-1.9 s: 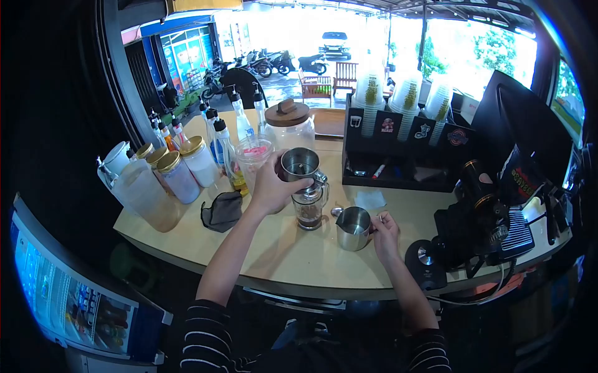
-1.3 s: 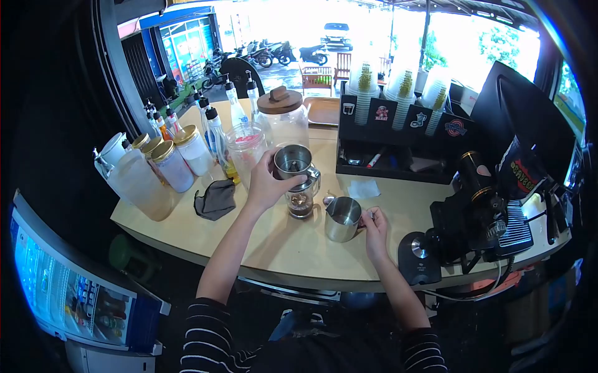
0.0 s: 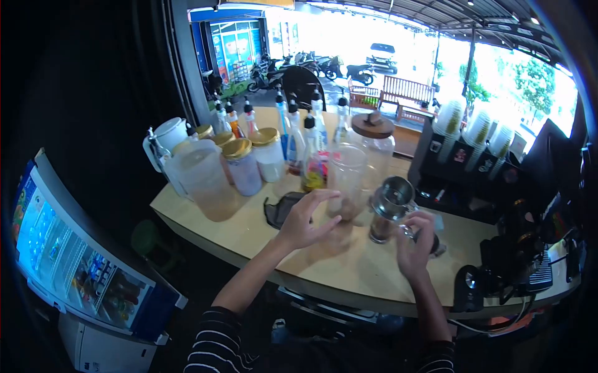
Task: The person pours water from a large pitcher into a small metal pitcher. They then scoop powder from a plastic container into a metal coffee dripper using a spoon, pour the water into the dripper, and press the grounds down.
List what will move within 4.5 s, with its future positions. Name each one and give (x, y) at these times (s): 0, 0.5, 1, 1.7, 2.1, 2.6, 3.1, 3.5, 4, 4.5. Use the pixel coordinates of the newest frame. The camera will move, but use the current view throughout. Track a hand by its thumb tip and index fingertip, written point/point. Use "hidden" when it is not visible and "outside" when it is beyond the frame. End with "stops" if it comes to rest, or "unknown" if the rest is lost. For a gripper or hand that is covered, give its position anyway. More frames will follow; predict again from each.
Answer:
small metal pitcher: (434, 245) (434, 245) (434, 245) (434, 245) (416, 248) (330, 225) (269, 189) (270, 187) (283, 193) (287, 203)
large translucent plastic pitcher: (205, 179) (205, 179) (206, 177) (221, 180) (221, 180) (219, 180) (217, 178) (223, 177) (232, 177) (229, 177)
left hand: (338, 220)/(336, 193) (172, 180)/(159, 174) (174, 156)/(181, 164) (182, 161)/(190, 162) (180, 161)/(190, 164) (186, 159)/(190, 169) (188, 152)/(189, 165) (198, 147)/(198, 158) (210, 147)/(207, 157) (207, 147)/(206, 158)
right hand: (399, 230)/(408, 223) (271, 220)/(273, 210) (271, 235)/(273, 227) (394, 239)/(400, 234) (439, 251)/(435, 249) (357, 218)/(355, 225) (287, 177)/(292, 183) (287, 176)/(293, 181) (299, 183)/(306, 188) (304, 194)/(309, 197)

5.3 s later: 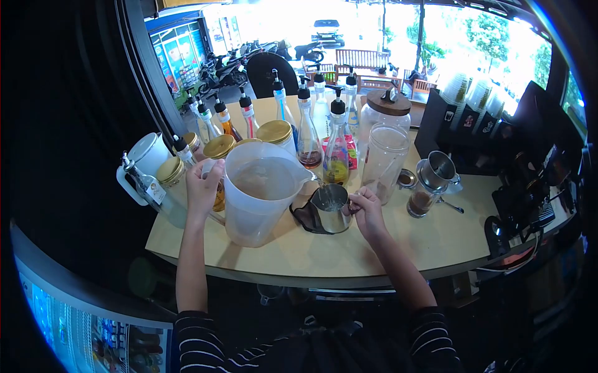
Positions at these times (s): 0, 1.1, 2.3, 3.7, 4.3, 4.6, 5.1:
small metal pitcher: (332, 207) (319, 206) (320, 211) (455, 207) stops
large translucent plastic pitcher: (259, 192) (255, 196) (225, 205) stops
left hand: (220, 161)/(221, 176) (212, 170)/(216, 181) (188, 222)/(166, 212) (445, 187)/(431, 153) (444, 181)/(438, 148) (450, 181)/(432, 152) (451, 184)/(430, 155)
right hand: (350, 195)/(358, 197) (340, 191)/(349, 197) (346, 194)/(352, 199) (471, 199)/(473, 204) stops

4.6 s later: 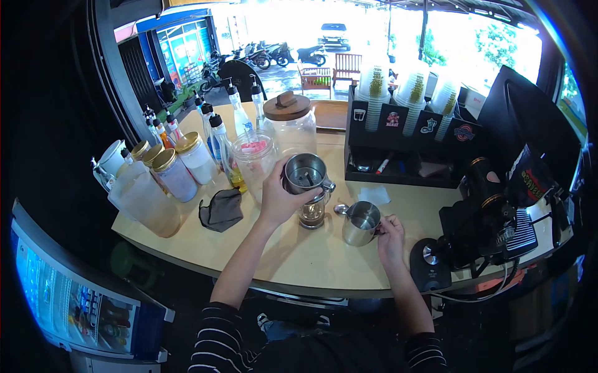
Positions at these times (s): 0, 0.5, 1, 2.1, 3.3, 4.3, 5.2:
clear plastic powder container: (257, 163) (257, 163) (260, 168) (254, 183) (256, 183) (251, 180) (248, 171)
white plastic spoon: hidden hidden hidden hidden hidden (255, 158) (340, 165)
left hand: (319, 191)/(297, 157) (320, 195)/(294, 160) (273, 194)/(241, 169) (255, 203)/(237, 168) (255, 204)/(237, 168) (263, 209)/(245, 178) (261, 200)/(246, 173)
right hand: (384, 217)/(386, 223) (383, 218)/(387, 218) (396, 206)/(407, 201) (253, 202)/(254, 193) (251, 196)/(250, 192) (269, 160)/(273, 159) (354, 176)/(352, 168)

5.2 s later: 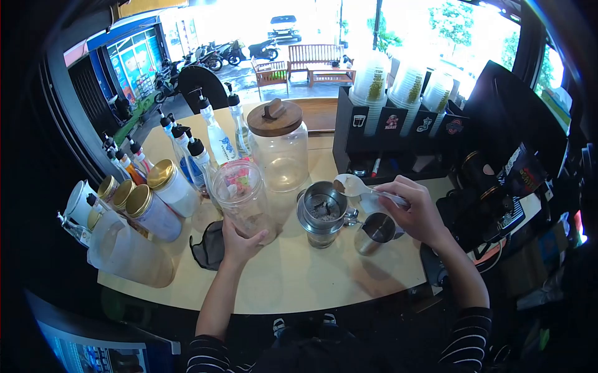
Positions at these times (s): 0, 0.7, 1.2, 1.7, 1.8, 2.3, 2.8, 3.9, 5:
small metal pitcher: (375, 234) (375, 234) (375, 234) (375, 234) (375, 234) (375, 234) (375, 234) (372, 233) (376, 187)
white plastic spoon: (364, 189) (357, 186) (363, 198) (347, 208) (348, 206) (345, 206) hidden hidden hidden
left hand: (267, 231)/(241, 202) (267, 231)/(239, 204) (267, 232)/(240, 204) (267, 232)/(241, 204) (266, 232)/(241, 204) (268, 232)/(240, 205) (269, 235)/(232, 204) (338, 226)/(315, 188) (329, 232)/(308, 199)
right hand: (382, 200)/(378, 190) (373, 196)/(371, 186) (381, 211)/(379, 200) (363, 224)/(359, 211) (365, 222)/(359, 208) (365, 221)/(356, 208) (273, 173)/(258, 166) (395, 231)/(394, 230) (400, 171)/(409, 174)

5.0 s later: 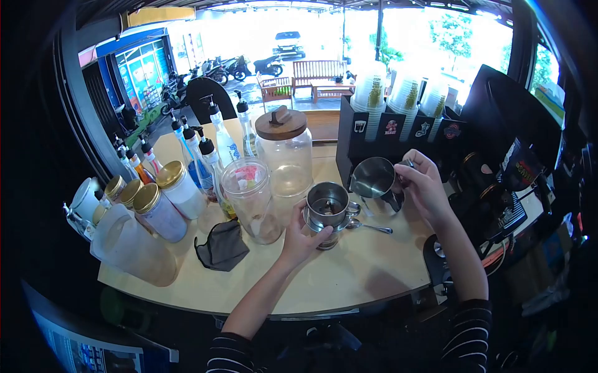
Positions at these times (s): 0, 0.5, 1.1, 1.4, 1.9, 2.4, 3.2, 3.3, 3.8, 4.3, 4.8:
small metal pitcher: (377, 183) (369, 175) (363, 170) (363, 171) (371, 173) (372, 171) (402, 199) (407, 208) (409, 215) (405, 228) (405, 228)
metal spoon: (370, 227) (370, 227) (370, 227) (370, 227) (370, 227) (370, 227) (370, 227) (370, 227) (370, 227) (364, 223) (343, 194)
right hand: (398, 165)/(407, 168) (381, 152)/(391, 151) (370, 150)/(381, 148) (367, 151)/(379, 148) (377, 153)/(388, 150) (378, 150)/(388, 147) (420, 186)/(427, 190) (423, 197)/(429, 200) (430, 210)/(432, 210) (376, 231)/(375, 230) (368, 202)/(360, 194)

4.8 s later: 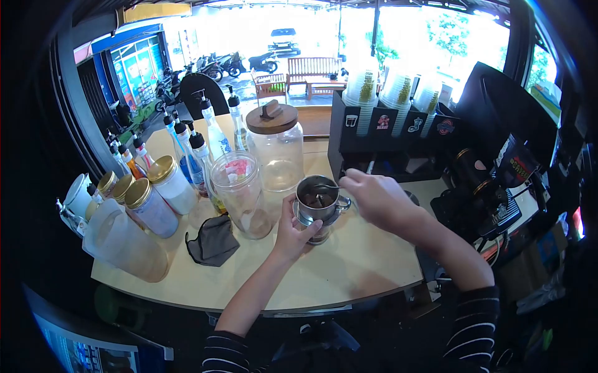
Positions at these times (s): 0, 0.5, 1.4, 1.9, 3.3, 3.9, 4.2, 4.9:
metal coffee dripper: (318, 199) (316, 199) (313, 199) (316, 198) (316, 195) (320, 188) stops
metal spoon: (331, 186) (319, 193) (319, 192) (320, 192) (325, 190) (326, 187) (328, 181) (328, 181)
left hand: (324, 223)/(302, 193) (323, 222)/(301, 193) (322, 223)/(303, 195) (324, 223)/(303, 193) (335, 209)/(309, 177) (333, 215)/(315, 166) (330, 212)/(312, 165) (334, 208)/(313, 164)
right hand: (358, 195)/(350, 187) (344, 195)/(339, 189) (337, 205)/(336, 199) (341, 190)/(336, 185) (347, 196)/(335, 194) (352, 187)/(335, 185) (352, 184)/(345, 181) (353, 184)/(345, 180)

